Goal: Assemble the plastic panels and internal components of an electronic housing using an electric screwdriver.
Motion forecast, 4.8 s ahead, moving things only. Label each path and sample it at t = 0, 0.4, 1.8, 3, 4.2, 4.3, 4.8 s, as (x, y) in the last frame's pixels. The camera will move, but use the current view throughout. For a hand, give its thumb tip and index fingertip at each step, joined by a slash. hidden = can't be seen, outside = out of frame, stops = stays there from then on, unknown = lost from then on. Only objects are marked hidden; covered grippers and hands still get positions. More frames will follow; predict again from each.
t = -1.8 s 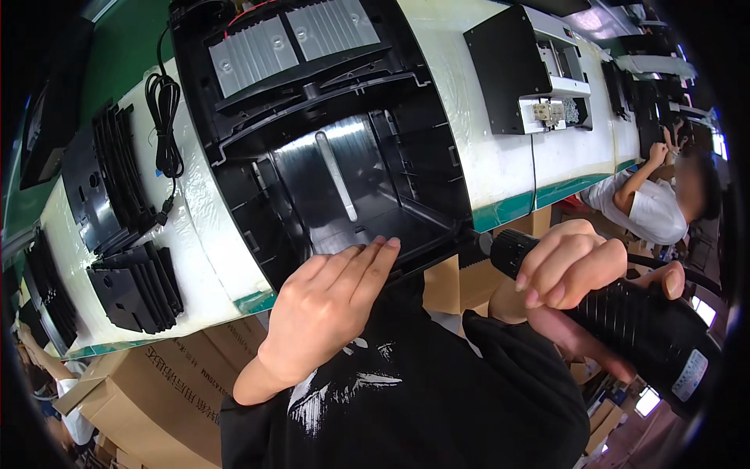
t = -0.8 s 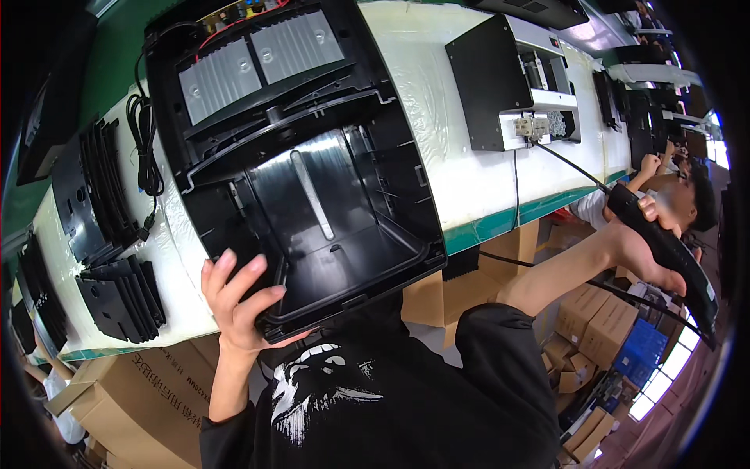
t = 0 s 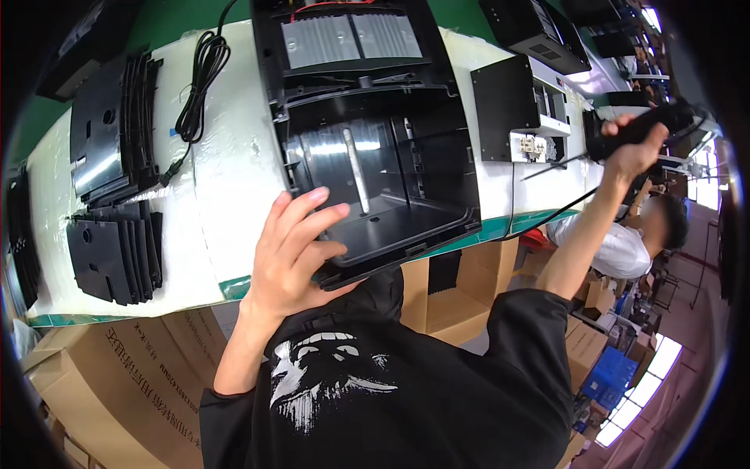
black plastic housing with power cord: (369, 117) (377, 122) (372, 116) (346, 120) (331, 127) (342, 120) outside
black electric screwdriver: (633, 132) hidden (365, 415) (617, 232) (539, 177) stops
left hand: (348, 269)/(329, 251) (359, 265)/(330, 249) (360, 271)/(323, 255) (328, 275)/(302, 263) (223, 118)/(196, 101) (251, 128)/(220, 106) outside

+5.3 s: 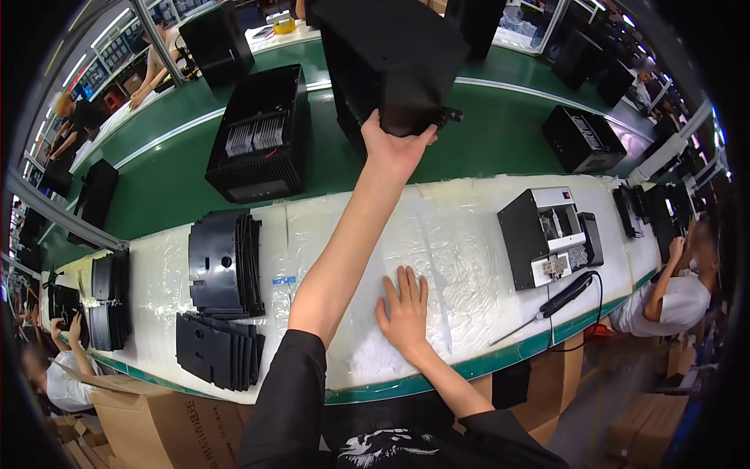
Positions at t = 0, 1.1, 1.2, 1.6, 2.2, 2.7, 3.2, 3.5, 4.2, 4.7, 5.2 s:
black plastic housing with power cord: (389, 64) (495, 83) stops
left hand: (387, 106)/(409, 97) (330, 263)/(337, 238) (330, 263)/(337, 238) (327, 260)/(337, 233) (325, 260)/(334, 234) (325, 262)/(332, 235) (324, 262)/(331, 236) (324, 261)/(331, 234) (322, 263)/(327, 236) (331, 255)/(337, 235) (355, 252)/(353, 231)
right hand: (385, 300)/(390, 280) (388, 280)/(390, 265) (385, 274)/(387, 260) (362, 262)/(358, 261) (365, 257)/(361, 254) (366, 255)/(361, 253) (365, 258)/(358, 255) (365, 256)/(359, 255) (359, 262)/(355, 257) (360, 260)/(356, 259) (365, 261)/(363, 257)

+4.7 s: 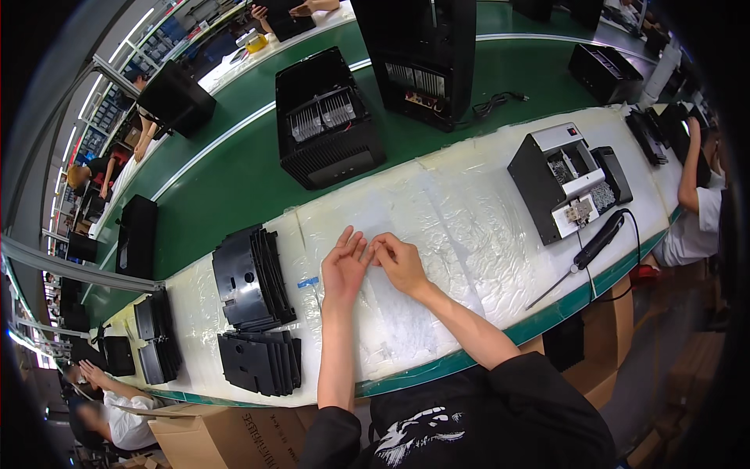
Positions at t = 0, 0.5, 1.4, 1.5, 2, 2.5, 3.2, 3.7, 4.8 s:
left hand: (348, 248)/(351, 227) (370, 240)/(366, 219) (374, 248)/(375, 240) (374, 249)/(374, 242) (381, 254)/(373, 251) (383, 257)/(367, 261) (381, 248)/(373, 245) (378, 246)/(370, 245) (372, 245)/(365, 244)
right hand: (376, 247)/(374, 246) (381, 247)/(380, 243) (383, 252)/(380, 247) (384, 252)/(380, 247) (394, 248)/(389, 251) (391, 250)/(388, 254) (394, 244)/(388, 247) (385, 252)/(385, 246) (386, 253)/(380, 245)

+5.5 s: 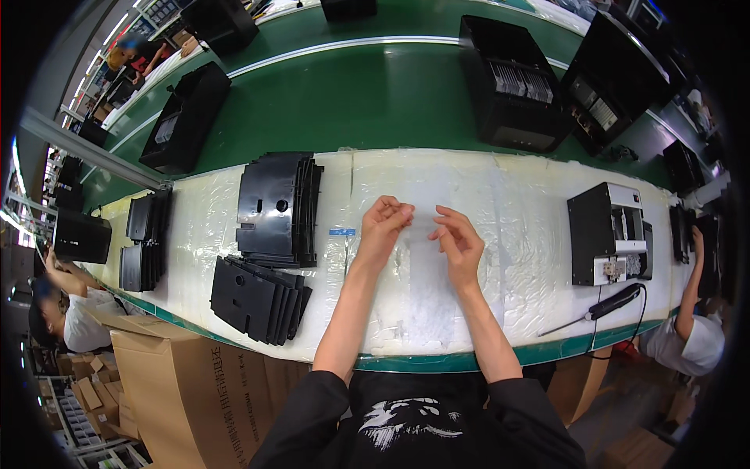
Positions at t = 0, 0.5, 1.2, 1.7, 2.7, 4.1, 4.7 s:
left hand: (404, 211)/(399, 204) (416, 226)/(412, 213) (412, 227)/(408, 213) (407, 223)/(403, 204) (406, 222)/(402, 204) (412, 242)/(407, 209) (411, 239)/(406, 207)
right hand: (441, 231)/(437, 221) (467, 219)/(465, 235) (454, 231)/(456, 227) (443, 230)/(452, 223) (441, 232)/(449, 225) (426, 240)/(436, 232) (424, 238)/(433, 233)

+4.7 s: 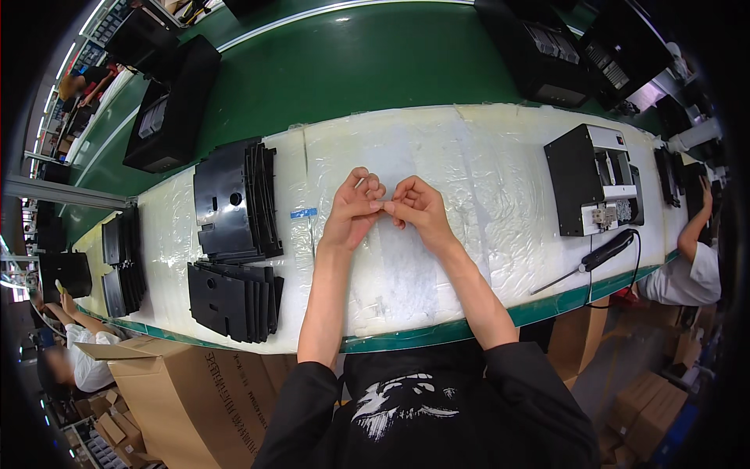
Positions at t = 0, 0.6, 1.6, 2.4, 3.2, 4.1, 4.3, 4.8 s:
left hand: (375, 209)/(365, 175) (382, 204)/(372, 175) (371, 196)/(369, 174) (358, 193)/(362, 170) (355, 193)/(361, 170) (352, 194)/(358, 170) (353, 193)/(357, 171) (370, 199)/(364, 170)
right hand: (389, 205)/(399, 199) (392, 203)/(398, 197) (392, 199)/(396, 199) (408, 185)/(397, 196) (410, 181)/(395, 193) (406, 183)/(393, 194) (404, 184)/(392, 194) (393, 194)/(390, 195)

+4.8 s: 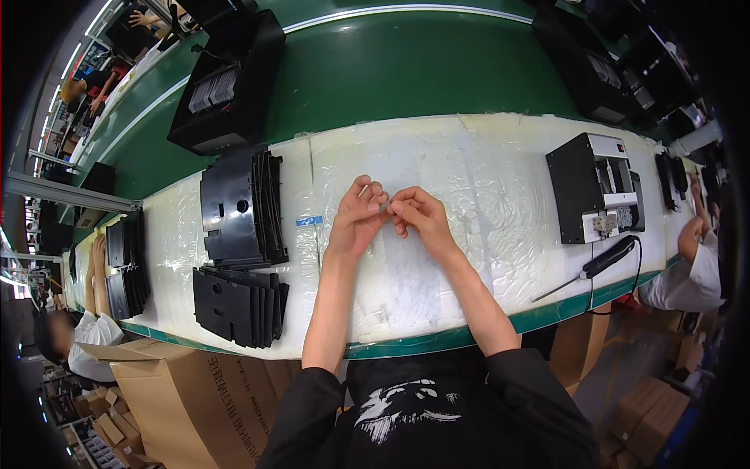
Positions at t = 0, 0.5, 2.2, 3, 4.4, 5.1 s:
black plastic housing with heat sinks: (227, 84) (227, 84) (227, 84) (227, 84) (227, 84) (336, 44)
left hand: (375, 209)/(368, 181) (382, 218)/(371, 184) (391, 220)/(378, 190) (387, 224)/(374, 189) (364, 175)/(363, 155) (303, 92)/(298, 74)
right hand: (397, 205)/(394, 205) (395, 208)/(393, 207) (395, 212)/(396, 208) (398, 213)/(401, 205) (394, 205)/(393, 204) (378, 203)/(377, 201)

